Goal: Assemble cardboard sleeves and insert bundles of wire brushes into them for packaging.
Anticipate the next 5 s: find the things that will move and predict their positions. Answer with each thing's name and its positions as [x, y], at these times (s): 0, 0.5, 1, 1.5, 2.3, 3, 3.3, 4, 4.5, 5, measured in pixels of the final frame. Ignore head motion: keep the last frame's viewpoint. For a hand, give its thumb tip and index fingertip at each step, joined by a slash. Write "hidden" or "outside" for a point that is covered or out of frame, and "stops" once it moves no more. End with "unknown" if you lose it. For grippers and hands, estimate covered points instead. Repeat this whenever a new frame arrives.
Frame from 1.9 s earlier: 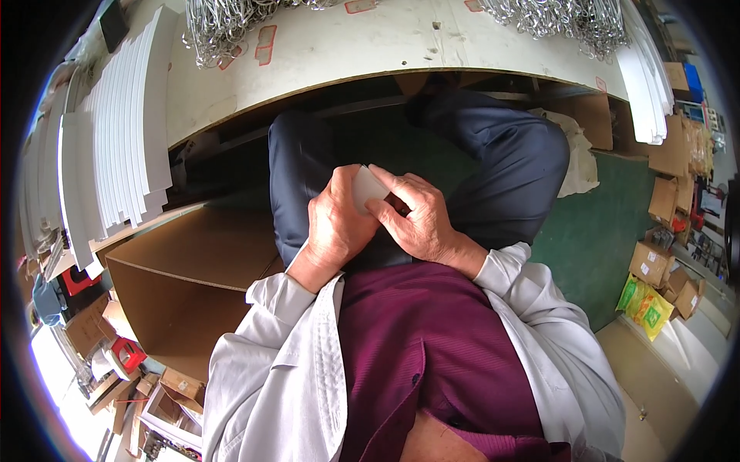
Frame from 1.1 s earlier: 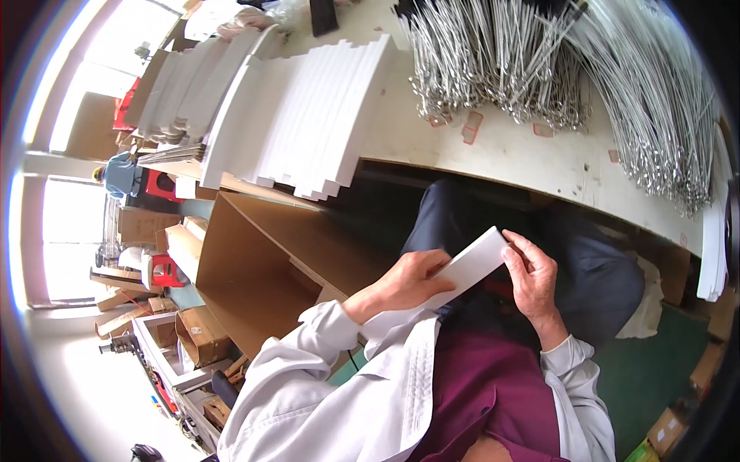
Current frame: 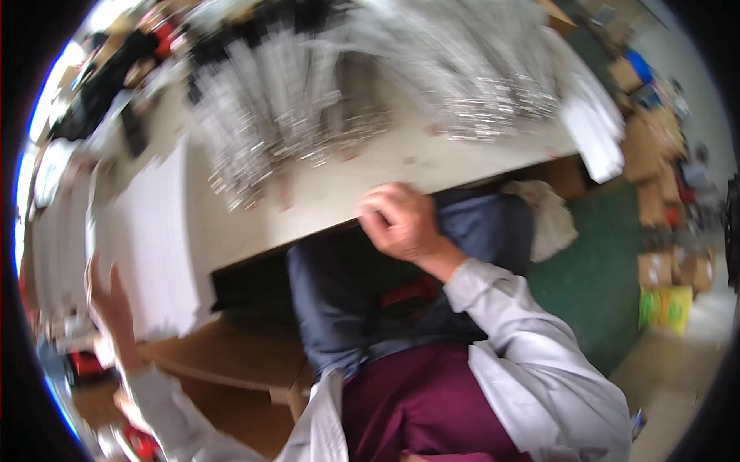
long white cardboard sleeve: hidden [600, 141] [591, 136] [593, 138] [585, 200] [379, 259] [368, 256] [340, 270] [344, 261] [348, 238]
left hand: [112, 265]/[99, 252] [237, 221]/[231, 212] [239, 215]/[233, 208] [239, 216]/[234, 211] [274, 236]/[274, 230] [405, 264]/[421, 213] [385, 257]/[388, 208] [372, 259]/[372, 221] [372, 251]/[372, 215] [369, 244]/[363, 198]
right hand: [369, 207]/[373, 206] [565, 148]/[565, 146] [582, 164]/[598, 149] [586, 170]/[599, 156] [549, 265]/[568, 253] [450, 267]/[445, 230] [441, 242]/[450, 203] [418, 240]/[415, 236] [429, 225]/[423, 223] [412, 225]/[402, 189]

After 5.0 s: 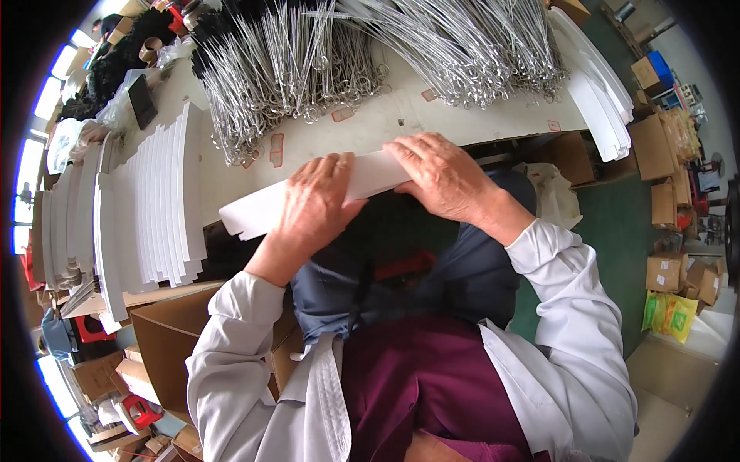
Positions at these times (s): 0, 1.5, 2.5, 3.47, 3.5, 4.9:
long white cardboard sleeve: [330, 187] [347, 159] [350, 211] [371, 239] [371, 240] [377, 254]
left hand: [357, 201]/[351, 154] [340, 195]/[316, 149] [354, 238]/[337, 202] [384, 256]/[370, 213] [384, 257]/[370, 215] [393, 262]/[368, 238]
right hand: [400, 184]/[389, 146] [376, 174]/[365, 132] [406, 200]/[405, 168] [385, 240]/[386, 243] stops

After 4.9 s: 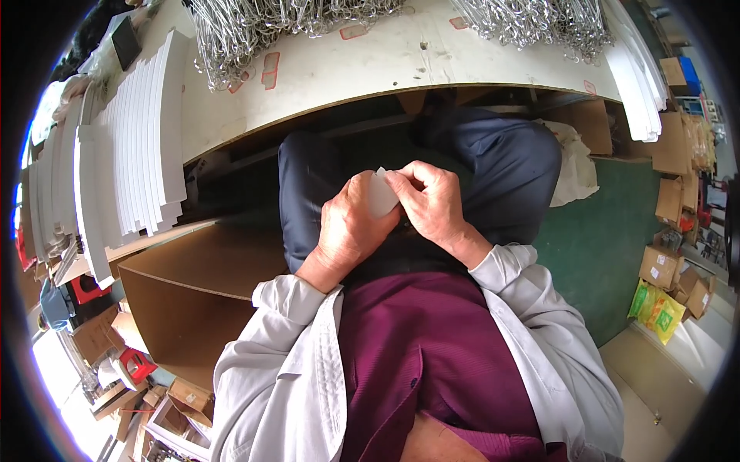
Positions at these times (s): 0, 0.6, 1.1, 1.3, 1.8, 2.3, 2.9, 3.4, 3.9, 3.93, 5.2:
long white cardboard sleeve: [380, 194] [379, 199] [374, 193] [372, 194] [367, 193] [367, 193] [365, 195] [291, 92] [292, 52] [297, 55] [213, 54]
left hand: [398, 204]/[372, 174] [395, 208]/[372, 177] [388, 203]/[369, 174] [386, 202]/[368, 172] [383, 198]/[363, 171] [389, 199]/[367, 173] [384, 202]/[366, 172] [296, 138]/[278, 93] [305, 64]/[296, 42] [303, 54]/[296, 34] [166, 59]/[162, 59]
right hand: [387, 176]/[393, 183] [383, 179]/[389, 187] [374, 191]/[374, 170] [374, 201]/[376, 170] [374, 192]/[372, 166] [385, 187]/[372, 169] [381, 188]/[371, 163] [428, 62]/[432, 35] [406, 69]/[415, 37] [405, 69]/[414, 38] outside

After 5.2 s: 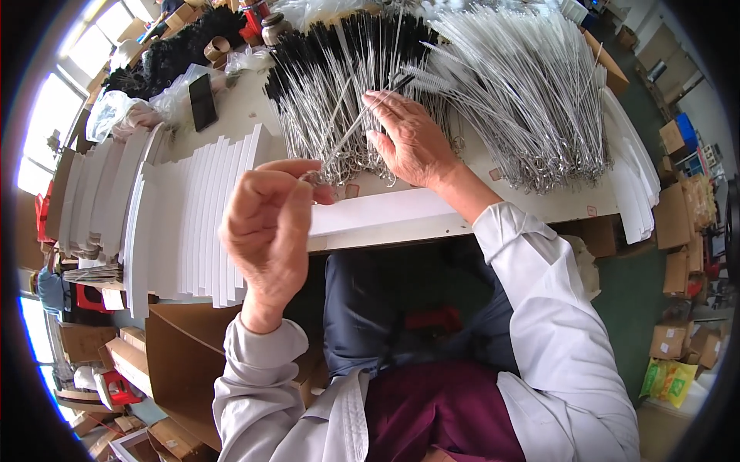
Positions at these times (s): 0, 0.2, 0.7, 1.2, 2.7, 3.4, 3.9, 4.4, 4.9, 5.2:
bunch of black-bristled wire brushes: [353, 129] [319, 125] [211, 192] [310, 280] [462, 266] [595, 209] [580, 189] [574, 167] [558, 126] [578, 123]
left hand: [302, 186]/[301, 186] [220, 163]/[233, 162] [81, 177]/[100, 158] [176, 171]/[235, 184] [437, 275]/[438, 272] [525, 239]/[519, 239] [533, 157]/[527, 146] [540, 156]/[536, 151] [531, 140]/[534, 128] [543, 136]/[544, 119]
right hand: [373, 133]/[371, 95] [373, 130]/[376, 92] [383, 146]/[387, 118] [369, 245]/[354, 231] [478, 274]/[479, 270] [583, 225]/[565, 221] [575, 208]/[560, 212] [570, 185]/[558, 191] [554, 147]/[554, 147] [568, 136]/[567, 134]

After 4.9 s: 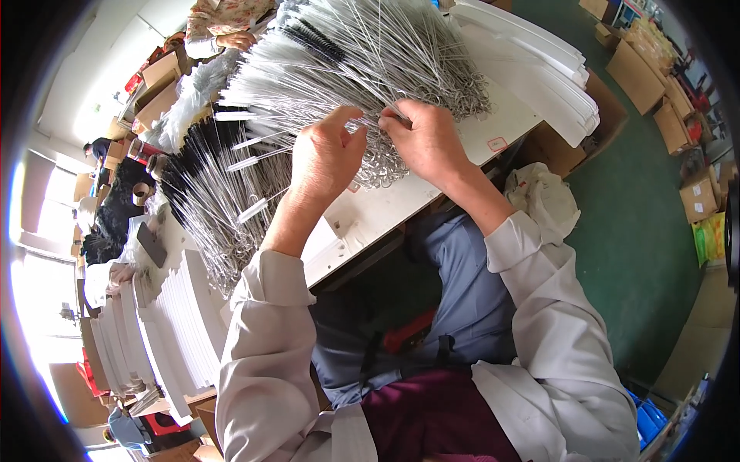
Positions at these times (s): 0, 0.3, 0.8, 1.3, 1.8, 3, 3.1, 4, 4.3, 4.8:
bunch of black-bristled wire brushes: [376, 95] [382, 78] [397, 92] [397, 81] [400, 74] [337, 277] [339, 279] [347, 287] [349, 289] [364, 279]
bunch of white-bristled wire brushes: [303, 118] [294, 117] [276, 83] [198, 106] [146, 236] [317, 291] [322, 295] [337, 302] [342, 297] [363, 283]
left hand: [358, 130]/[356, 116] [358, 122]/[350, 104] [352, 91]/[348, 79] [134, 77]/[143, 58] [36, 212]/[54, 174] [241, 278]/[247, 265] [246, 281]/[252, 266] [274, 295]/[283, 289] [267, 287]/[272, 283] [308, 312]/[303, 305]
right hand: [384, 118]/[390, 116] [378, 102]/[380, 99] [377, 87]/[357, 108] [384, 68]/[365, 83] [382, 69]/[365, 89] [351, 291]/[358, 298] [352, 294]/[360, 296] [368, 305]/[364, 298] [371, 303]/[371, 298] [383, 289]/[385, 294]

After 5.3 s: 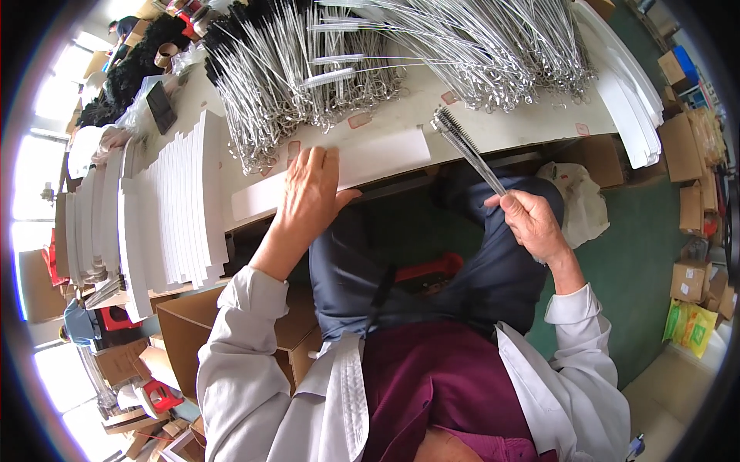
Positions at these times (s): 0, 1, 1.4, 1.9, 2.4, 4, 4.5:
long white cardboard sleeve: [341, 169] [240, 188] [248, 200] [243, 199] [256, 197] [286, 231] [299, 240]
bunch of black-bristled wire brushes: [488, 176] [410, 241] [405, 253] [410, 245] [411, 240] [390, 241] hidden
bunch of white-bristled wire brushes: [486, 178] [408, 246] [404, 257] [409, 248] [410, 244] [390, 244] hidden
left hand: [348, 194]/[332, 149] [186, 156]/[203, 142] [193, 171]/[210, 158] [199, 174]/[218, 159] [217, 166]/[233, 157] [241, 203]/[261, 201] [255, 221]/[284, 211]
right hand: [503, 197]/[488, 209] [443, 257]/[439, 282] [438, 265]/[438, 289] [437, 256]/[444, 281] [439, 246]/[451, 255] [386, 248]/[397, 241] [362, 244]/[379, 230]

